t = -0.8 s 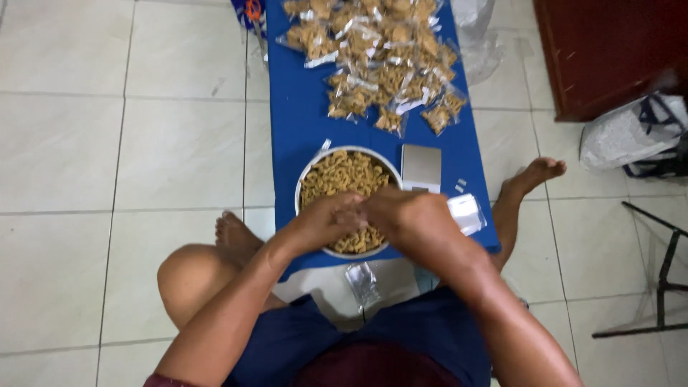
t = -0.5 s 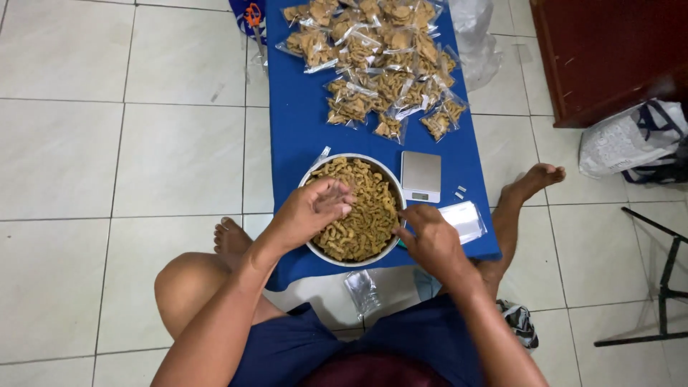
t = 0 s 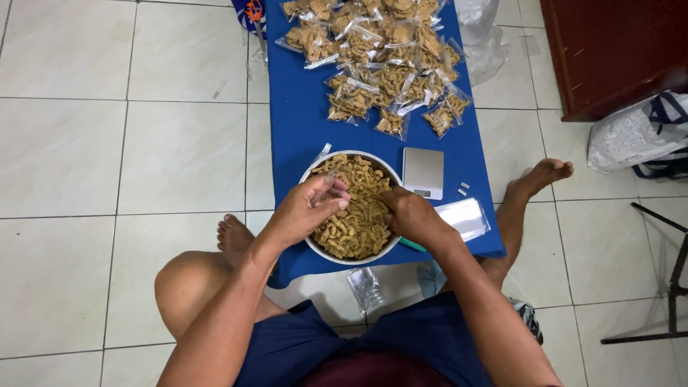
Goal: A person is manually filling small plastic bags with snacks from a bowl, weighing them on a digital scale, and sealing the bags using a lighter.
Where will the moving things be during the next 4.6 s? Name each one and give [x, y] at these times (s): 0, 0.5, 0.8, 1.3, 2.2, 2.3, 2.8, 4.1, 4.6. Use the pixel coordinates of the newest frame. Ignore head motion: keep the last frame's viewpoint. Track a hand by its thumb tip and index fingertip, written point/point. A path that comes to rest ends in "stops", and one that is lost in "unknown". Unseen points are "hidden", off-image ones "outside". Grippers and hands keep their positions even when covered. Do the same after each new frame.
small clear plastic bag: [332, 189] [349, 197] [364, 199] [365, 212] [359, 200] [363, 203] [374, 219] [365, 222] [355, 219]
left hand: [347, 205]/[346, 189] [359, 209]/[364, 196] [360, 203]/[371, 196] [358, 212]/[365, 217] [360, 203]/[347, 221] [356, 204]/[344, 223] [367, 208]/[350, 227] [382, 255]/[363, 193] [368, 227]/[361, 195]
right hand: [387, 218]/[381, 199] [383, 189]/[381, 167] [375, 191]/[371, 185] [378, 202]/[370, 201] [372, 207]/[374, 212] [380, 207]/[384, 203] [383, 233]/[386, 237] [376, 237]/[365, 236] [360, 237]/[348, 232]

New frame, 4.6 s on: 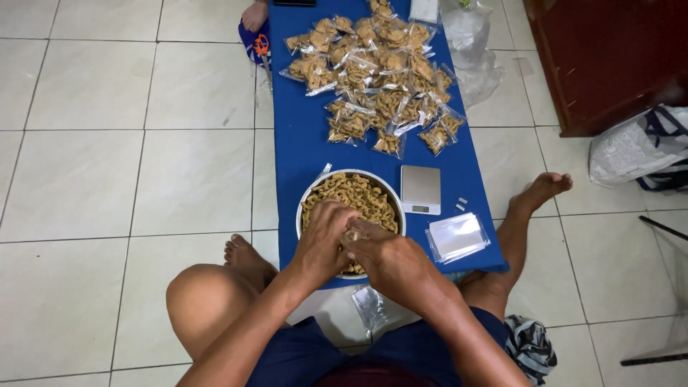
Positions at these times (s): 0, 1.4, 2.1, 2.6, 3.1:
small clear plastic bag: [350, 234] [342, 219] stops
left hand: [365, 243]/[357, 211] [361, 233]/[336, 206] [351, 228]/[340, 206] [351, 229]/[341, 195] [360, 230]/[344, 205]
right hand: [355, 251]/[343, 247] [374, 215]/[375, 200] [355, 216]/[358, 224] [352, 225]/[359, 224] [361, 222]/[358, 216]

